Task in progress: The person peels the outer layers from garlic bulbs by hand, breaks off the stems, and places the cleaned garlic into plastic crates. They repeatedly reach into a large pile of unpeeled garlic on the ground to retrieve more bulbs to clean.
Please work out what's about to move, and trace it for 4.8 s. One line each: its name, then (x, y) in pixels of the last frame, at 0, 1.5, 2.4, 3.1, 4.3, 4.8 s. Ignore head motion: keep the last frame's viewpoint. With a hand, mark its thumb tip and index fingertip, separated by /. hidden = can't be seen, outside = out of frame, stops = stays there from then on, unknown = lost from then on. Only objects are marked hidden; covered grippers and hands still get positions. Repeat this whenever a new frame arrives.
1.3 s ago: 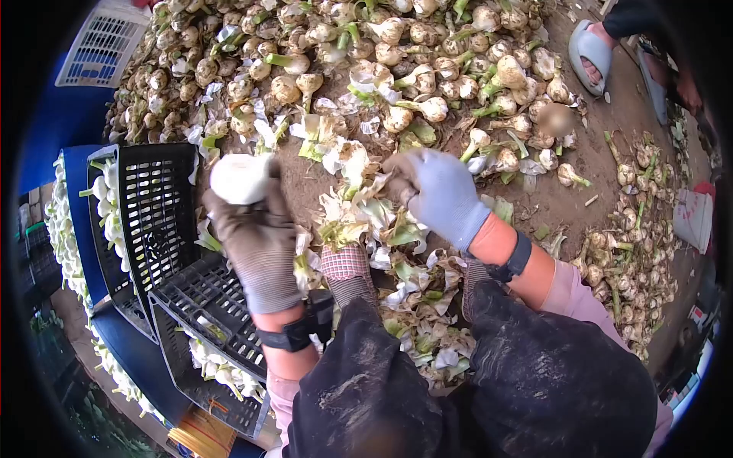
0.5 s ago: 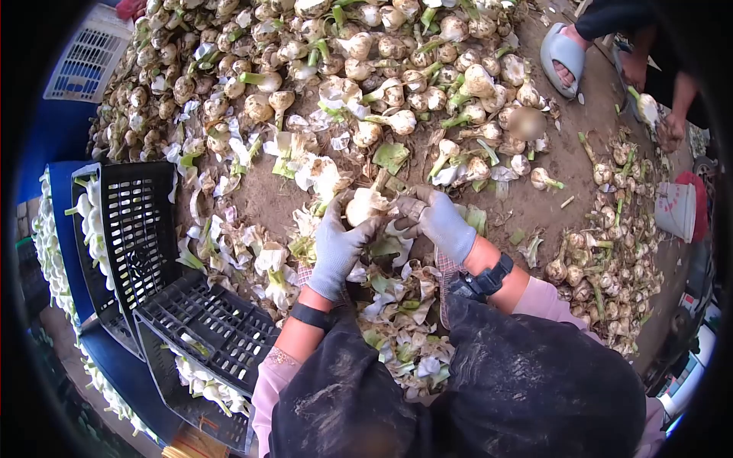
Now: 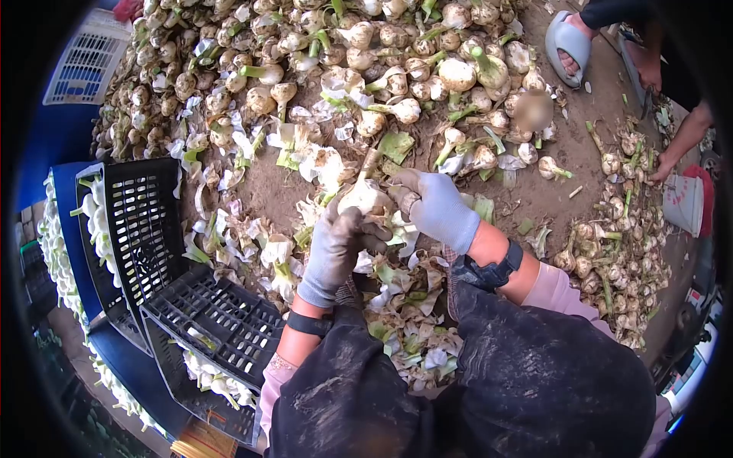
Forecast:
garlic bulb with pale stem: (364, 202) (351, 208) (350, 225) (312, 198) hidden hidden
garlic bulb with green stem: hidden hidden hidden hidden (364, 206) (349, 201)
left hand: (362, 213)/(357, 186) (350, 210)/(348, 187) (371, 228)/(360, 209) (287, 196)/(291, 181) (383, 228)/(361, 178) (345, 205)/(343, 175)
right hand: (389, 190)/(389, 181) (373, 204)/(380, 221) (391, 229)/(389, 218) (368, 232)/(360, 201) (378, 188)/(380, 199) (372, 201)/(369, 187)

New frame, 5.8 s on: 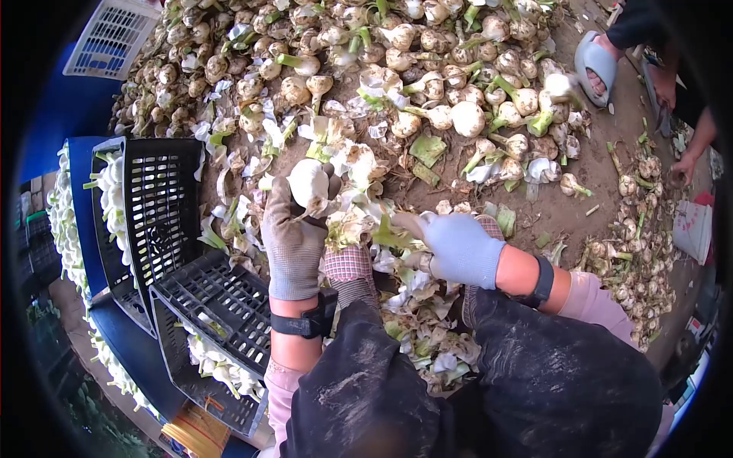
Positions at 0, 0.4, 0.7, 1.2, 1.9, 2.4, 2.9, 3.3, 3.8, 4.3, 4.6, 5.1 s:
garlic bulb with green stem: (308, 183) (113, 193) hidden hidden hidden hidden hidden hidden hidden hidden hidden hidden
large round garlic bulb: (467, 118) (467, 118) (456, 143) (395, 211) (381, 199) (356, 216) (342, 193) (236, 181) hidden hidden hidden hidden
garlic bulb with thin stem: (441, 117) (441, 117) (441, 117) (441, 117) (441, 117) (441, 117) (441, 117) (441, 117) (402, 190) (389, 206) (382, 208) (387, 214)
left hand: (283, 181)/(315, 166) (116, 225)/(144, 155) (349, 175)/(351, 156) (406, 235)/(393, 189) (370, 197)/(362, 174) (329, 191)/(355, 181) (307, 187)/(340, 173) (211, 207)/(232, 172) (408, 212)/(390, 164) (403, 218)/(392, 184) (357, 193)/(386, 181) (394, 200)/(389, 193)
right hand: (415, 259)/(408, 225) (426, 245)/(396, 223) (465, 154)/(451, 120) (412, 194)/(415, 217) (409, 206)/(400, 195) (446, 234)/(431, 218) (384, 226)/(389, 209) (419, 230)/(401, 214) (417, 171)/(417, 166) (406, 199)/(405, 202) (406, 205)/(408, 190) (410, 231)/(407, 225)

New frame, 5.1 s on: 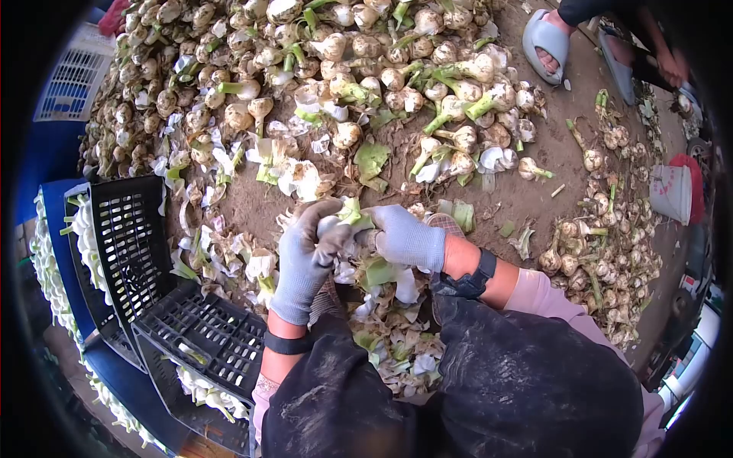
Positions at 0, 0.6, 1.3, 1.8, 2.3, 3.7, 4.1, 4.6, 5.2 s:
garlic bulb with thin stem: (332, 229) (201, 311) hidden hidden hidden hidden hidden hidden hidden
small garlic bulb: hidden hidden (376, 209) (361, 223) (352, 230) hidden hidden hidden hidden
garlic bulb with green stem: hidden hidden hidden hidden (420, 158) (384, 162) (361, 218) (355, 221) (353, 237)
left hand: (333, 215)/(330, 208) (173, 319)/(174, 286) (384, 233)/(362, 199) (373, 235)/(359, 206) (337, 222)/(354, 206) (177, 235)/(193, 188) (379, 232)/(351, 192) (343, 219)/(350, 195) (355, 221)/(348, 207)
right hand: (360, 242)/(358, 236) (400, 272)/(375, 246) (371, 192)/(359, 187) (366, 207)/(377, 219) (378, 223)/(376, 219) (383, 179)/(382, 177) (360, 195)/(369, 208) (379, 212)/(384, 205) (385, 239)/(382, 229)

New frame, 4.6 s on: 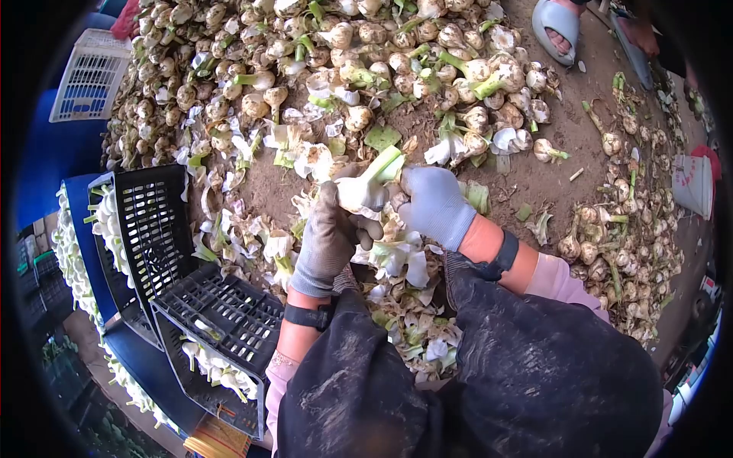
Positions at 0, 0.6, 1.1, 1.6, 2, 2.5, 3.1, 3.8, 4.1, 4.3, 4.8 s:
garlic bulb with green stem: (356, 194) (356, 210) (228, 176) hidden hidden hidden hidden hidden hidden hidden hidden
large garlic bulb with leafy stem: hidden hidden (398, 102) (388, 127) (377, 211) (360, 195) (349, 194) (352, 212) (346, 221) (349, 220) (251, 218)
left hand: (347, 193)/(358, 173) (362, 197)/(357, 185) (204, 203)/(223, 175) (382, 198)/(342, 154) (394, 227)/(370, 178) (366, 213)/(340, 168) (369, 215)/(334, 174) (343, 200)/(335, 189) (358, 210)/(350, 192) (328, 202)/(339, 194) (237, 215)/(247, 200)
right hand: (387, 189)/(393, 183) (393, 216)/(391, 207) (428, 271)/(423, 259) (385, 148)/(380, 105) (391, 189)/(380, 187) (388, 191)/(388, 200) (369, 181)/(381, 206) (378, 219)/(367, 209) (385, 221)/(373, 211) (405, 209)/(397, 200) (438, 287)/(418, 285)

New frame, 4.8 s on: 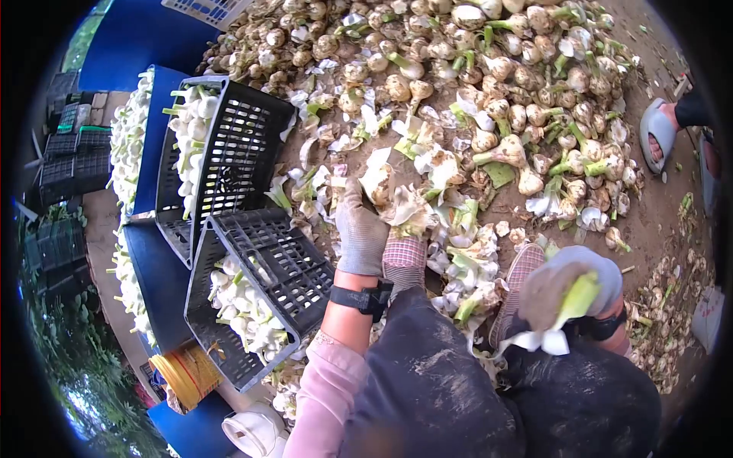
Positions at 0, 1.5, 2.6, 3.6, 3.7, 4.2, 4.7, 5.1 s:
large garlic bulb with leafy stem: (376, 187) (283, 126) hidden hidden hidden hidden hidden hidden
black plastic crate of peeled garlic: (218, 160) (218, 160) (218, 160) (213, 146) stops
left hand: (363, 177)/(376, 168) (287, 150)/(267, 137) (395, 123)/(395, 99) (168, 130)/(165, 125) (179, 123)/(174, 118) (170, 144)/(168, 136) (206, 118)/(203, 118) (162, 231)/(164, 228)
right hand: (548, 307)/(533, 301) (302, 118)/(327, 104) (448, 161)/(440, 145) (452, 185)/(442, 175) (451, 184)/(442, 174) (455, 206)/(439, 194) (460, 194)/(449, 182) (460, 279)/(449, 263)

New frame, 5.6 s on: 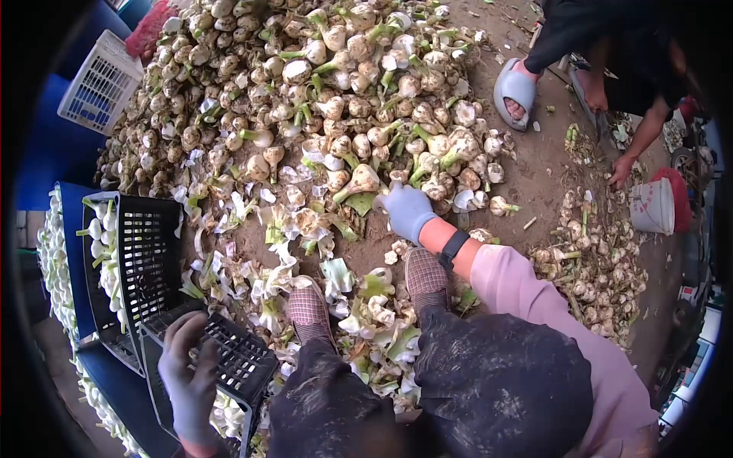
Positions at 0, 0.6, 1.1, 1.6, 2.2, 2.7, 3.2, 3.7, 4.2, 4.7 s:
garlic bulb with thick green stem: (383, 203) (367, 238) (345, 244) (344, 247) (346, 262) (321, 259) (243, 289) hidden hidden hidden
round dirty garlic bulb with short stem: (481, 237) (481, 237) (481, 237) (481, 237) (481, 237) (481, 237) (481, 237) (473, 238) (360, 232) (339, 233)
left hand: (211, 346)/(205, 322) (379, 255)/(365, 222) (327, 237)/(343, 221) (331, 241)/(343, 228) (354, 251)/(349, 239) (288, 240)/(311, 235) (211, 279)/(206, 261) (328, 266)/(313, 235) (378, 249)/(354, 204) (328, 238)/(321, 213)
right hand: (388, 215)/(380, 201) (375, 222)/(379, 240) (375, 234)/(366, 233) (362, 243)/(368, 245) (368, 266)/(368, 262) (392, 336)/(384, 329) (359, 322)/(351, 319) (487, 245)/(479, 237) (371, 210)/(374, 226) (366, 231)/(357, 219)

